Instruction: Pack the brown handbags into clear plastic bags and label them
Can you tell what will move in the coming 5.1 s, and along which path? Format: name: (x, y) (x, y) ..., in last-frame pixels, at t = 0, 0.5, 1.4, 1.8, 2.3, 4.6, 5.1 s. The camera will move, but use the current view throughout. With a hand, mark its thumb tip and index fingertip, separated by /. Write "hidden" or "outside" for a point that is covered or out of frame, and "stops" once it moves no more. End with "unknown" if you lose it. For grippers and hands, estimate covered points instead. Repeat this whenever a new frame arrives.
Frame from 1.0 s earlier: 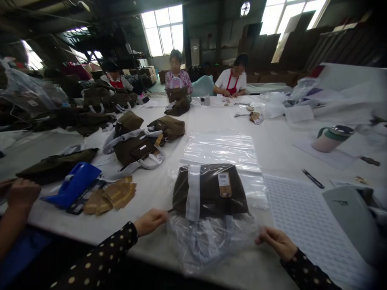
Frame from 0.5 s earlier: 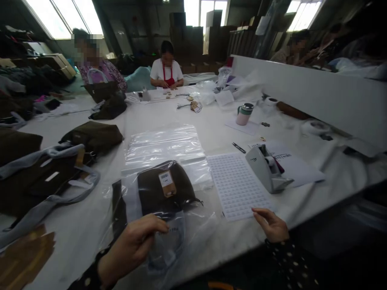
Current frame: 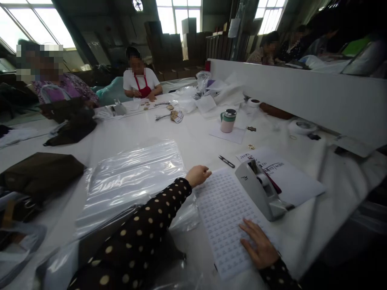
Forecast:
brown handbag in a clear plastic bag: (130, 254) (130, 254) (130, 254) (130, 254) (130, 254) (133, 236) (113, 268)
small white label sticker: hidden hidden hidden (230, 176) (210, 184) hidden hidden
left hand: (211, 173)/(209, 171) (221, 177)/(220, 168) (229, 174)/(230, 168) (226, 175)/(227, 169) (169, 174)/(172, 164) unknown
right hand: (244, 239)/(241, 227) (244, 238)/(239, 227) (232, 173)/(233, 177) (234, 176)/(231, 177) (210, 185)/(212, 187) outside unknown

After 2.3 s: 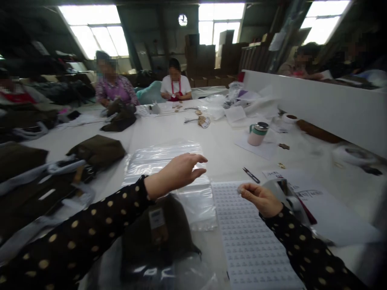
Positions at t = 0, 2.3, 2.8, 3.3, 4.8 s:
brown handbag in a clear plastic bag: (156, 240) (171, 208) (166, 217) (158, 229) (143, 217)
right hand: (241, 190)/(240, 194) outside unknown

